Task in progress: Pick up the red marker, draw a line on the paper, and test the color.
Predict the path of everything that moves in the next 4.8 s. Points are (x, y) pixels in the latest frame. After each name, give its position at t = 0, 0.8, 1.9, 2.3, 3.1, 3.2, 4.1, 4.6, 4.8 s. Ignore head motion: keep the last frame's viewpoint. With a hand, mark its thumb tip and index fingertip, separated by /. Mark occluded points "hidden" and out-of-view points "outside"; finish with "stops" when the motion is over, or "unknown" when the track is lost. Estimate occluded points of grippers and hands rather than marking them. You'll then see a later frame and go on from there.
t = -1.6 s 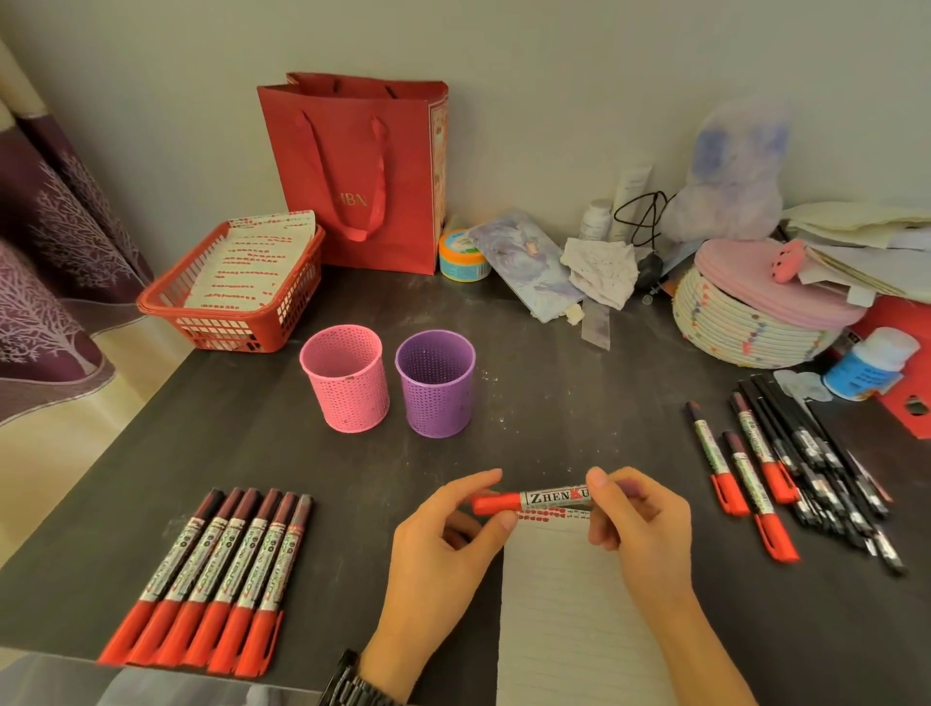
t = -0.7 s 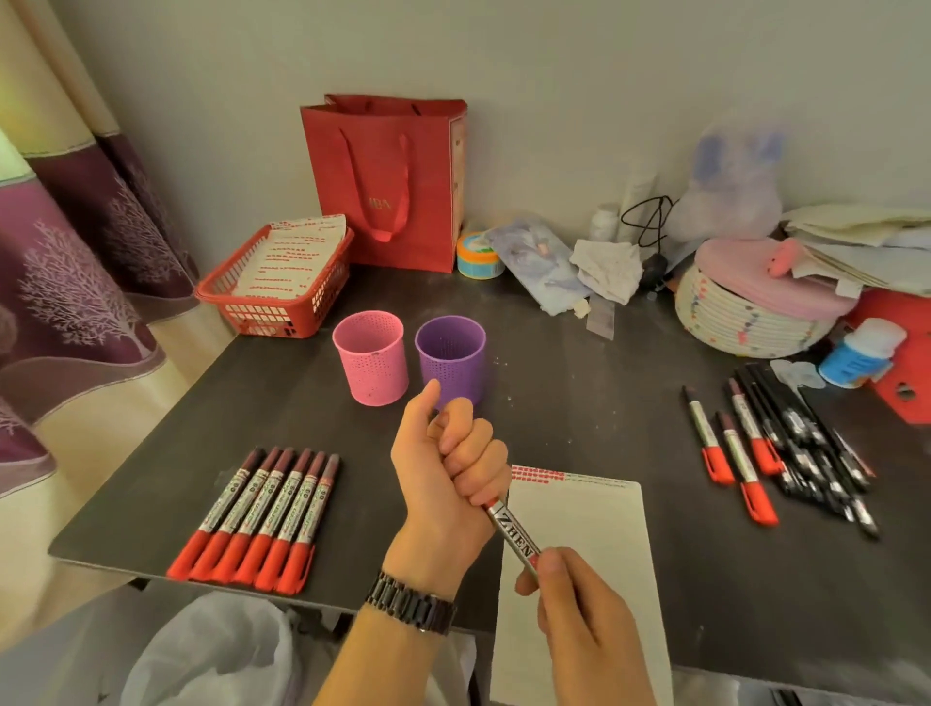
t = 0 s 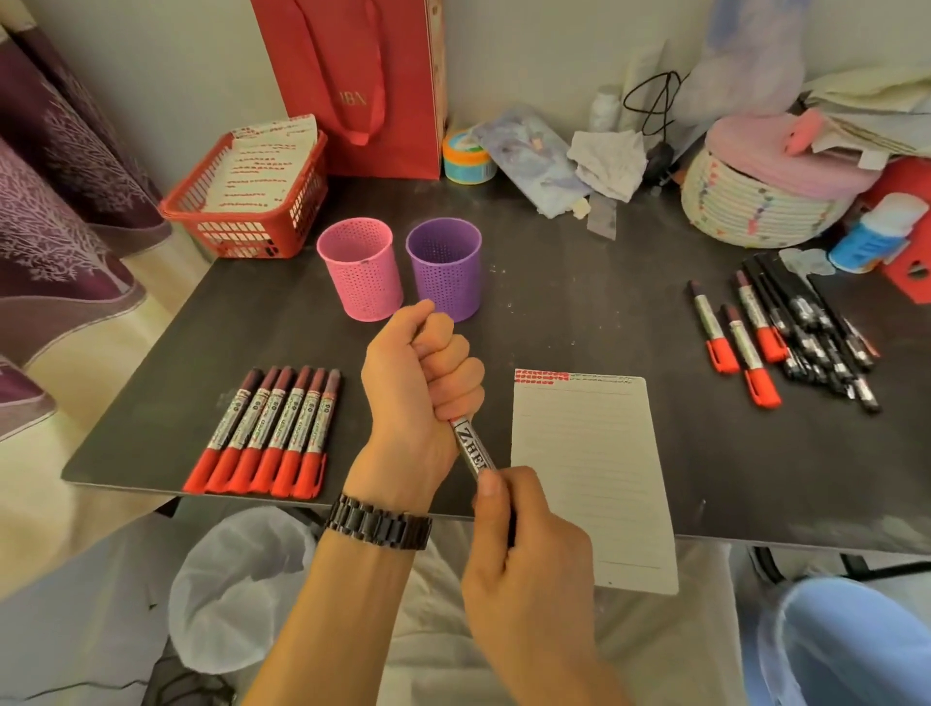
red marker: (473, 448) (386, 437) (230, 433) (226, 429) (210, 427) stops
red marker: (711, 328) (711, 328) (711, 328) (711, 328) (711, 328) (709, 320) (619, 420) (629, 447) (598, 475)
left hand: (435, 307)/(413, 356) (333, 450)/(353, 435) (199, 451)/(196, 440) (205, 447)/(191, 431) (548, 407)/(526, 355) (549, 406)/(527, 354) (537, 381)/(546, 381) (566, 403)/(547, 460) (561, 432)/(532, 492)
right hand: (481, 471)/(468, 502) (395, 406)/(403, 355) (356, 442)/(385, 380) (354, 445)/(384, 383) (709, 332)/(727, 324) (703, 338)/(725, 335) (574, 430)/(588, 403) (663, 388)/(649, 438) (672, 395)/(679, 457)

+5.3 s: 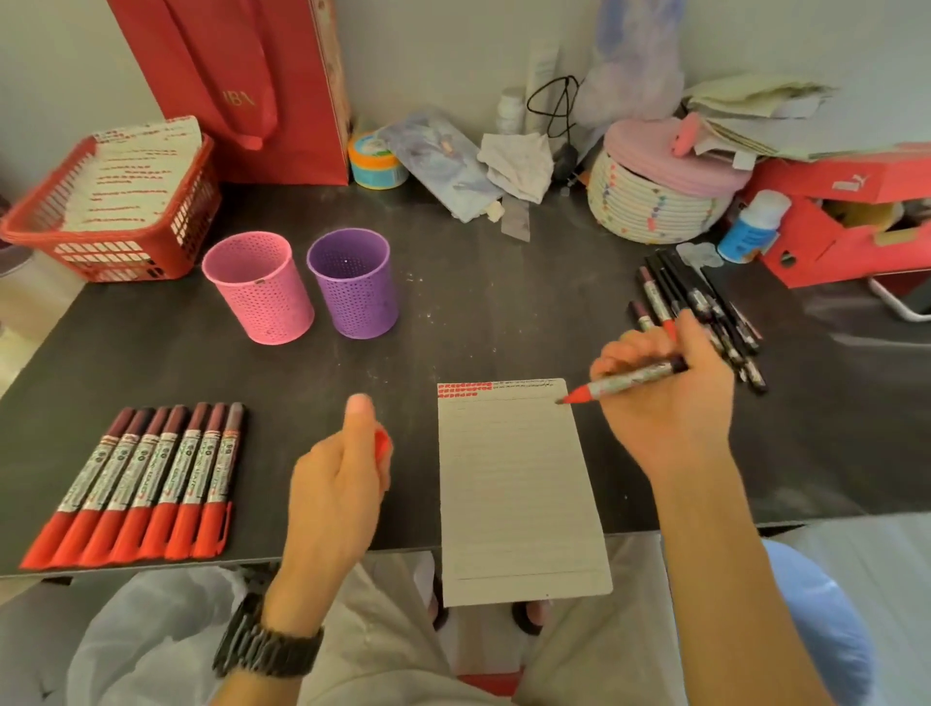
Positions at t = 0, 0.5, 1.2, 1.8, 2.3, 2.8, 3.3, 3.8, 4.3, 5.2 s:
red marker: (633, 378) (556, 340) (535, 359) (535, 361) (534, 361) (534, 362) (534, 364) (535, 363) (546, 357) (539, 351)
left hand: (356, 399)/(375, 483) (468, 399)/(455, 376) (464, 395)/(452, 386) (467, 396)/(454, 384) (466, 400)/(453, 385) (467, 403)/(451, 389) (467, 404)/(451, 389) (468, 402)/(450, 390) (466, 400)/(452, 392) (455, 377)/(448, 354)
right hand: (683, 310)/(674, 354) (527, 322)/(530, 335) (504, 358)/(515, 375) (503, 356)/(514, 376) (504, 357)/(514, 376) (505, 355)/(513, 372) (503, 358)/(514, 377) (506, 356)/(516, 375) (512, 346)/(525, 367) (545, 327)/(528, 370)

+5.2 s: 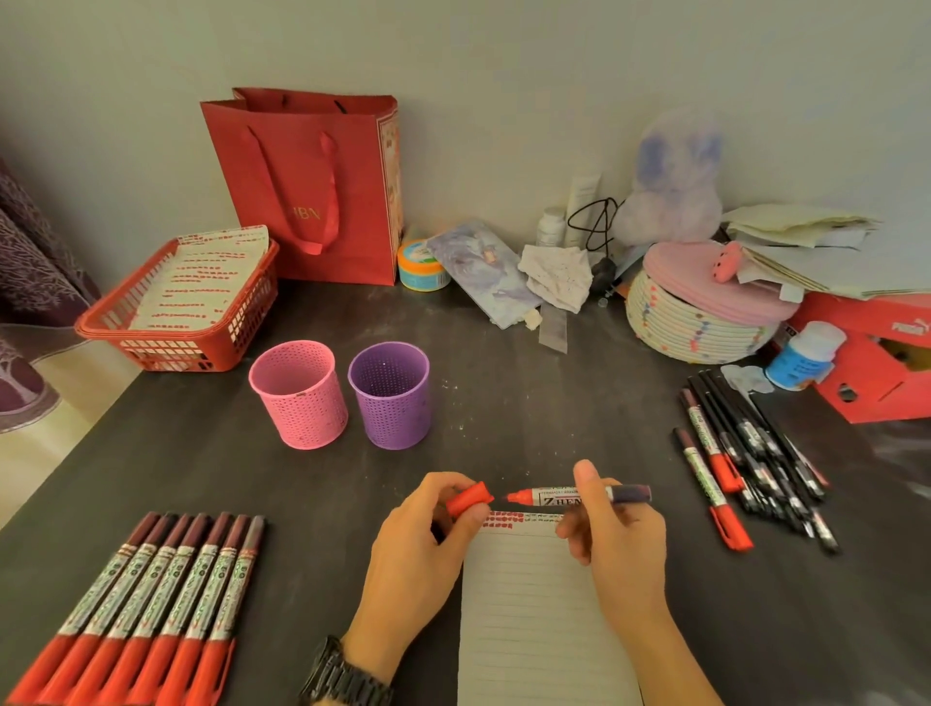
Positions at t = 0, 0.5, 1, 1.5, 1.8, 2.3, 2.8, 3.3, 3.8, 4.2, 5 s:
red marker: (579, 496) (574, 496) (534, 507) (525, 552) (525, 565) (464, 653) (470, 678) (448, 644) (14, 582) (61, 601) (60, 609)
left hand: (486, 515)/(480, 484) (485, 507)/(496, 481) (486, 504)/(503, 489) (482, 518)/(501, 514) (472, 496)/(475, 464) (385, 457)/(391, 523) (424, 497)/(408, 558) (398, 584)/(434, 582) (13, 607)/(38, 627) (37, 623)/(53, 604) (329, 577)/(327, 538)
right hand: (586, 470)/(566, 514) (585, 468)/(563, 515) (546, 471)/(532, 509) (567, 545)/(543, 544) (548, 573)/(522, 553) (464, 671)/(469, 631) (462, 699)/(470, 650) (452, 628)/(441, 616) (265, 610)/(306, 524) (264, 630)/(301, 548) (430, 523)/(425, 497)

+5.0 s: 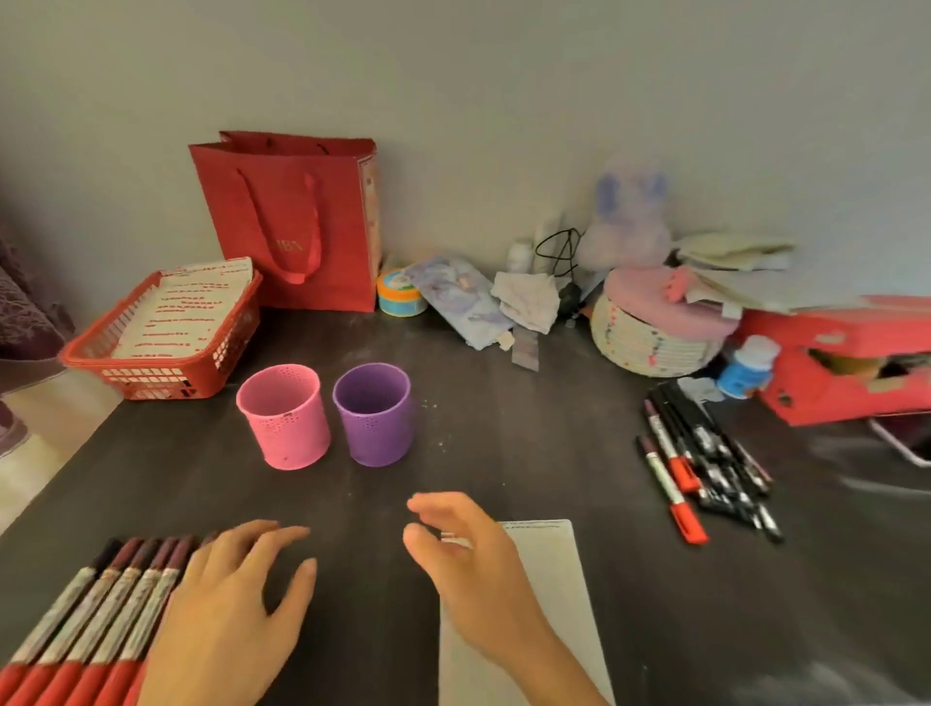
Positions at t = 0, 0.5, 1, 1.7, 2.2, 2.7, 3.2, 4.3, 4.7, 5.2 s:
red marker: (669, 489) (666, 484) (634, 495) (479, 560) (506, 607) (537, 606) (542, 614) (548, 478) (545, 504) (546, 504)
left hand: (318, 589)/(316, 551) (460, 559)/(450, 500) (462, 560)/(449, 501) (478, 578)/(479, 540) (503, 615)/(517, 583) (490, 595)/(471, 654) (484, 595)/(472, 682) (467, 537)/(454, 528) (474, 551)/(466, 524) (478, 552)/(468, 524)
right hand: (415, 526)/(410, 502) (663, 537)/(665, 513) (657, 529)/(654, 515) (488, 664)/(493, 635) (532, 587)/(516, 565) (558, 543)/(549, 579) (550, 523)/(586, 597) (580, 430)/(516, 467) (513, 486)/(525, 514) (515, 496)/(526, 511)

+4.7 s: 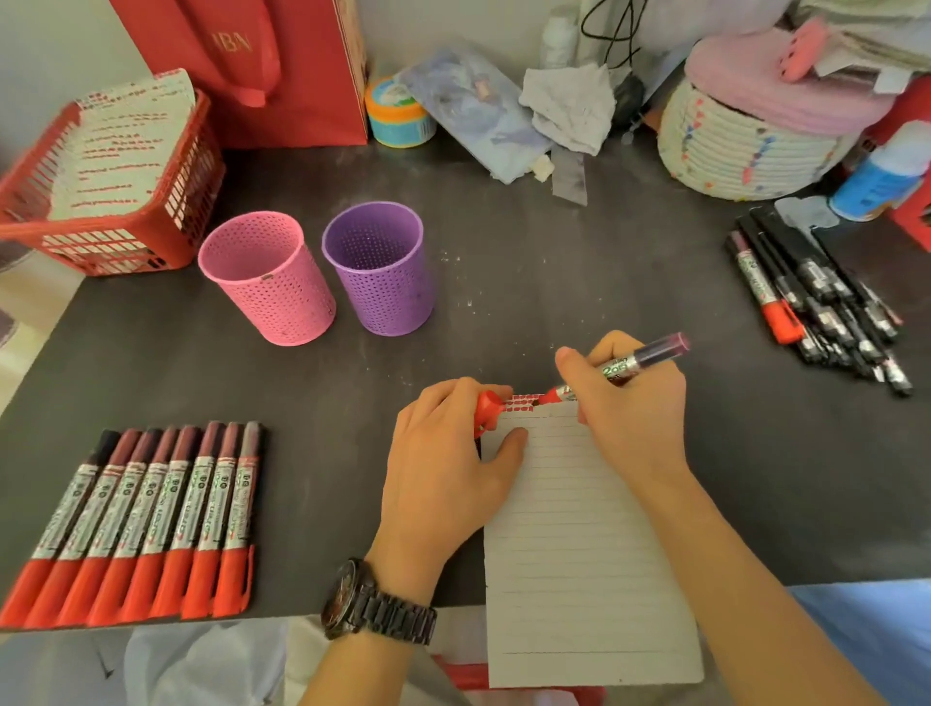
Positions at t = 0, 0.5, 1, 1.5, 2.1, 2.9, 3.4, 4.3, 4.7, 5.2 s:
red marker: (611, 371) (612, 369) (608, 370) (610, 369) (612, 369) (611, 347) (606, 355) (549, 432) (518, 576) outside
left hand: (520, 427)/(509, 398) (525, 428)/(511, 398) (526, 429)/(508, 397) (526, 427)/(506, 392) (526, 430)/(506, 398) (498, 406)/(481, 372) (515, 407)/(507, 382) (500, 433)/(491, 387) (306, 397)/(395, 407) (408, 420)/(415, 531)
right hand: (566, 351)/(583, 384) (569, 363)/(583, 379) (567, 359)/(578, 386) (570, 359)/(581, 386) (571, 359)/(581, 383) (615, 311)/(597, 369) (608, 320)/(586, 380) (575, 408)/(553, 421) (560, 555)/(520, 548) (587, 637)/(553, 668)

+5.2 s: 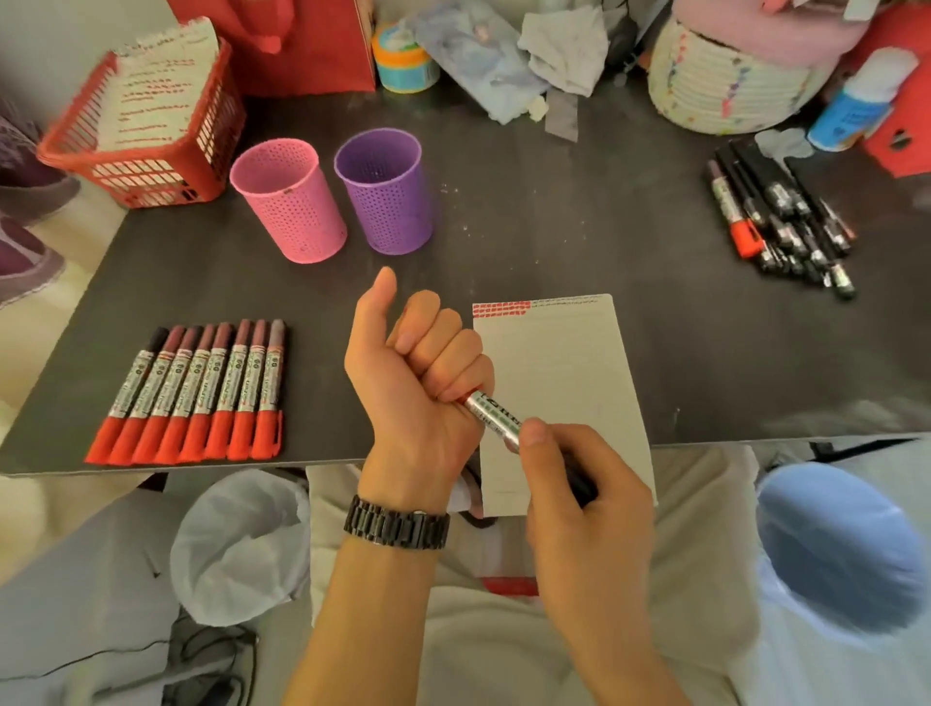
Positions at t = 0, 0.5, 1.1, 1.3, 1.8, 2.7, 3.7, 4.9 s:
red marker: hidden hidden hidden outside outside (3, 391) (23, 321) (23, 321)
red marker: (733, 208) (733, 208) hidden hidden hidden hidden (731, 207) (481, 320)
left hand: (401, 275)/(406, 356) (382, 308)/(405, 346) (324, 433)/(339, 425) (157, 413)/(168, 405) (74, 422)/(97, 412) (75, 429)/(91, 418) (496, 331)/(488, 291) (484, 304)/(506, 304)
right hand: (530, 416)/(507, 449) (476, 414)/(461, 425) (384, 397)/(360, 337) (344, 369)/(349, 296) (328, 372)/(339, 322) (332, 381)/(341, 329) (725, 253)/(740, 230) (516, 367)/(504, 355)

